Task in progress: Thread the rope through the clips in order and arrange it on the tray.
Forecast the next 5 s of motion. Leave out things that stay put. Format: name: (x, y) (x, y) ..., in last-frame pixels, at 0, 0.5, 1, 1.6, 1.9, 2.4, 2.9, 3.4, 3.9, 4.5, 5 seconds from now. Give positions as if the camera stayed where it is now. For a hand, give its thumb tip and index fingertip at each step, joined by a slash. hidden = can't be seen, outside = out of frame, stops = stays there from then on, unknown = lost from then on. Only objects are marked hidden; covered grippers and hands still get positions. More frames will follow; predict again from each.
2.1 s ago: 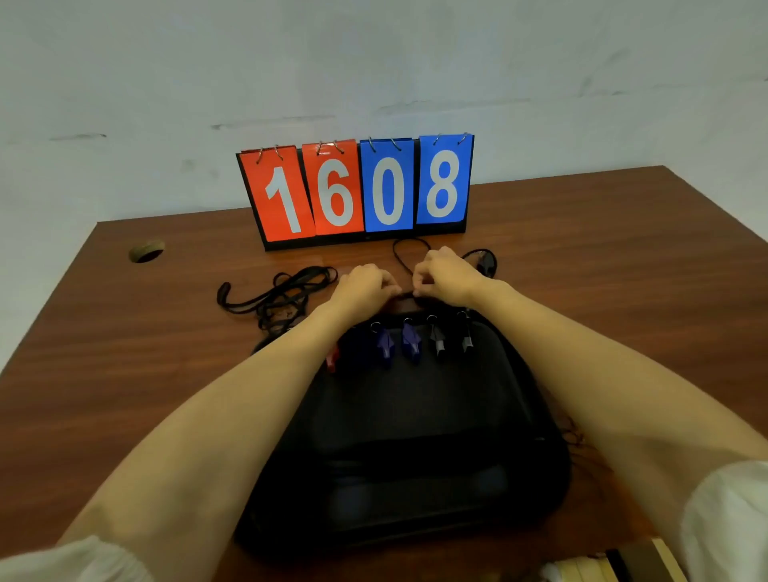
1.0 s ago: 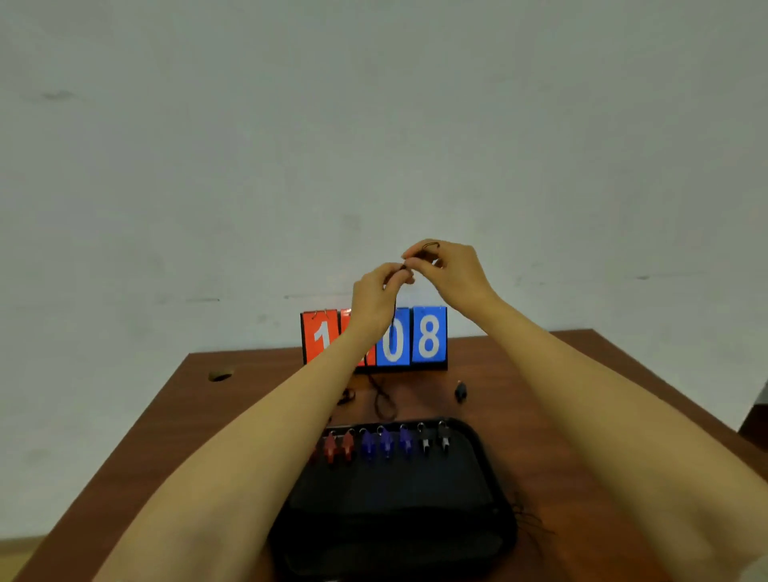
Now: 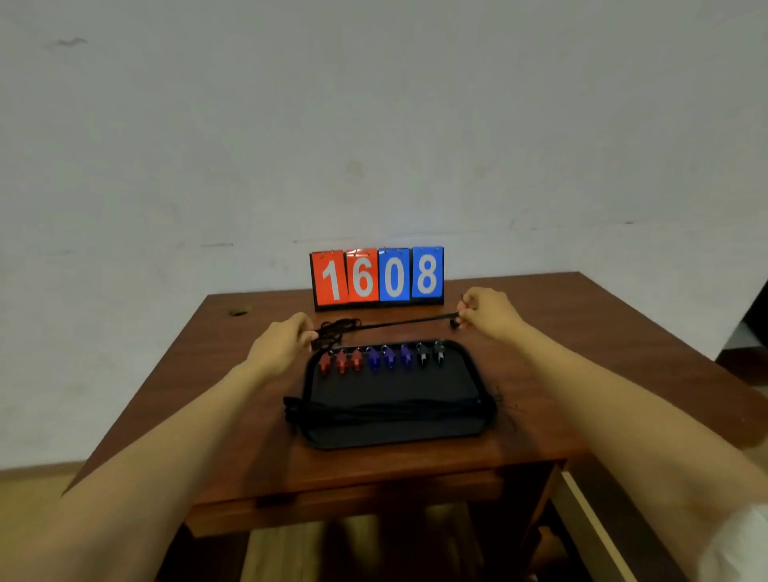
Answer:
black lanyard cord: (390, 324) (405, 390) (410, 403) (409, 406) (408, 406) (412, 403) hidden hidden hidden hidden hidden
black whistle: (455, 323) (455, 323) (455, 323) (455, 323) (455, 323) (455, 323) (454, 321) (455, 331) (453, 351) stops
left hand: (313, 330)/(312, 336) (319, 391)/(323, 393) (327, 408)/(330, 406) (350, 424)/(347, 406) (355, 422)/(352, 403) (397, 396)/(389, 382) (443, 345)/(439, 334) (451, 350)/(444, 340) (440, 357)/(439, 342) (436, 355)/(434, 341) (332, 330)/(331, 327)
right hand: (467, 310)/(463, 314) (496, 379)/(494, 396) (496, 398)/(497, 407) (473, 410)/(470, 396) (468, 410)/(463, 398) (445, 381)/(442, 373) (466, 327)/(456, 313) (462, 329)/(458, 330) (453, 348)/(453, 337) (449, 345)/(452, 335) (358, 327)/(353, 320)

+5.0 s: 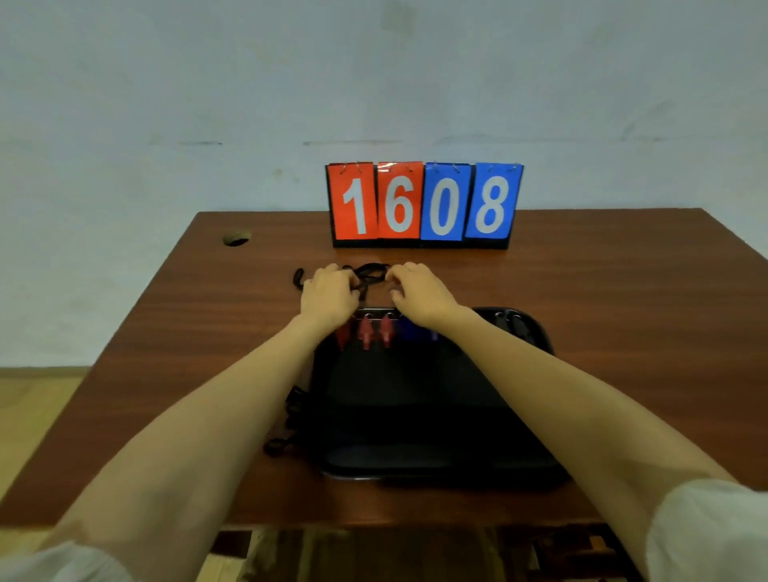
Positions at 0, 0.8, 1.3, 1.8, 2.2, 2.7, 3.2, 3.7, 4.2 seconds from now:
black lanyard cord: (367, 275) (343, 286) (344, 271) (346, 259) (338, 257) (307, 172) (416, 127) (448, 352) (435, 401)
left hand: (356, 290)/(355, 283) (328, 272)/(330, 275) (325, 252)/(331, 254) (321, 243)/(325, 240) (268, 254)/(268, 231) (293, 169)/(301, 182) (227, 179)/(257, 154) (310, 357)/(316, 350) (303, 396)/(306, 395)
right hand: (393, 288)/(387, 276) (347, 277)/(338, 270) (344, 261)/(345, 259) (352, 237)/(353, 235) (373, 179)/(371, 184) (386, 94)/(385, 97) (639, 47)/(616, 60) (619, 373)/(621, 384) (585, 424)/(610, 447)

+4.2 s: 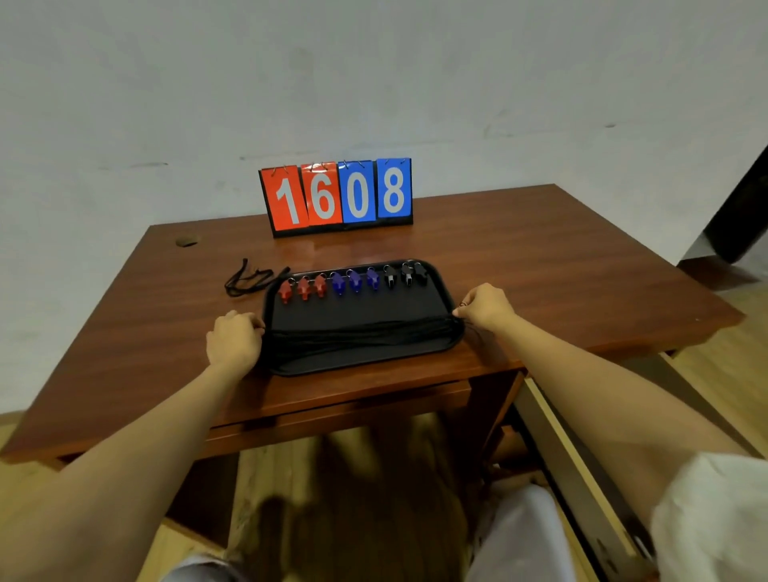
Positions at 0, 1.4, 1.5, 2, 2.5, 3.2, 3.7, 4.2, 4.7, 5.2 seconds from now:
black lanyard cord: (252, 282) (252, 282) (252, 282) (247, 279) (240, 236) (314, 130) (351, 239) (359, 310) (364, 325) (365, 323)
left hand: (255, 326)/(258, 328) (228, 281)/(226, 275) (226, 277)/(221, 272) (235, 283)/(235, 276) (230, 205)/(235, 217) (220, 173)/(242, 155) (242, 251)/(238, 254) (243, 322)/(249, 320) (253, 328)/(256, 327) (298, 334)/(288, 313)
right hand: (455, 312)/(468, 319) (275, 262)/(270, 254) (266, 260)/(264, 254) (256, 262)/(259, 268) (255, 176)/(252, 184) (430, 78)/(421, 97) (473, 214)/(469, 223) (471, 298)/(477, 304) (471, 311)/(478, 311) (445, 317)/(433, 291)

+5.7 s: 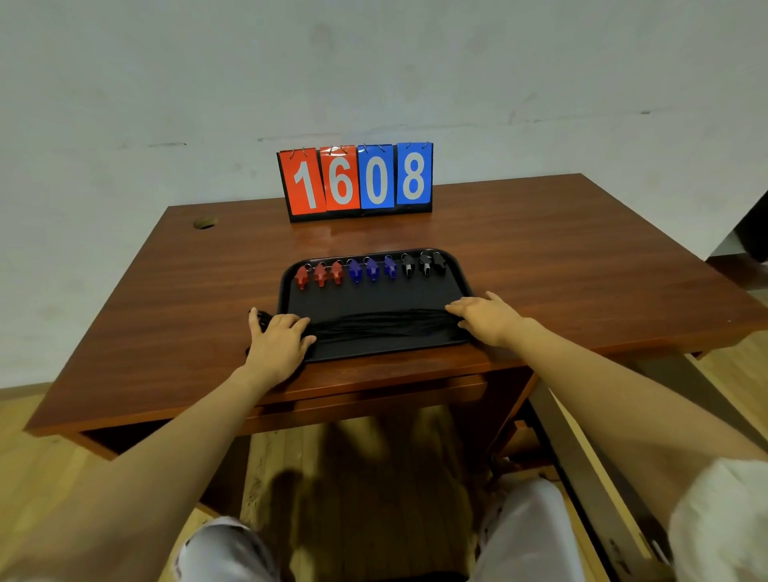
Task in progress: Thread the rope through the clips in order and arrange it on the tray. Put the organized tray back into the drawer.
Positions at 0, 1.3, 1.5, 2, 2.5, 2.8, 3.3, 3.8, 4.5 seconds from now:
black whistle: (439, 262) (439, 262) (439, 262) (530, 257) (718, 340) outside outside outside outside
black plastic tray: (376, 302) (378, 307) (379, 306) (445, 293) (589, 353) (665, 427) (723, 507) (742, 510) (697, 490)
left hand: (312, 333)/(306, 316) (285, 293)/(286, 291) (285, 296)/(288, 289) (352, 265)/(360, 253) (482, 290)/(494, 278) (559, 322)/(575, 309) (617, 372)/(631, 349) (618, 429)/(620, 401) (608, 478)/(581, 429)
right hand: (465, 320)/(447, 304) (463, 274)/(461, 262) (465, 277)/(460, 258) (554, 282)/(556, 258) (759, 390)/(756, 352) outside outside outside outside

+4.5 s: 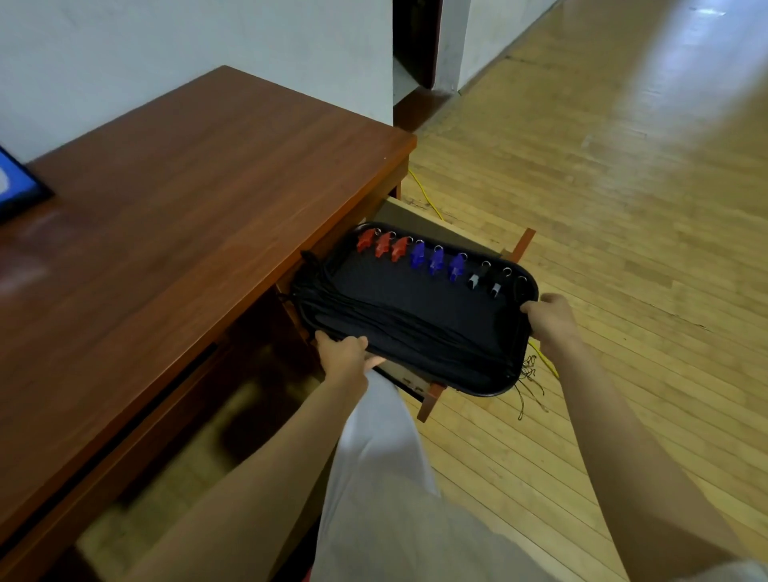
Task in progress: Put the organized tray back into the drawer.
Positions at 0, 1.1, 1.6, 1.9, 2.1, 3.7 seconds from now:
black plastic tray: (420, 307) (429, 310) (437, 307) (426, 292) (414, 284) (386, 302)
left hand: (362, 349)/(331, 324) (363, 328)/(347, 316) (371, 321)/(369, 311) (372, 292)/(346, 263) (340, 292)/(330, 296) (361, 316)/(347, 318)
right hand: (526, 310)/(537, 301) (494, 255)/(497, 264) (495, 255)/(501, 261) (483, 247)/(487, 256) (474, 239)/(476, 249) (440, 273)/(435, 259)

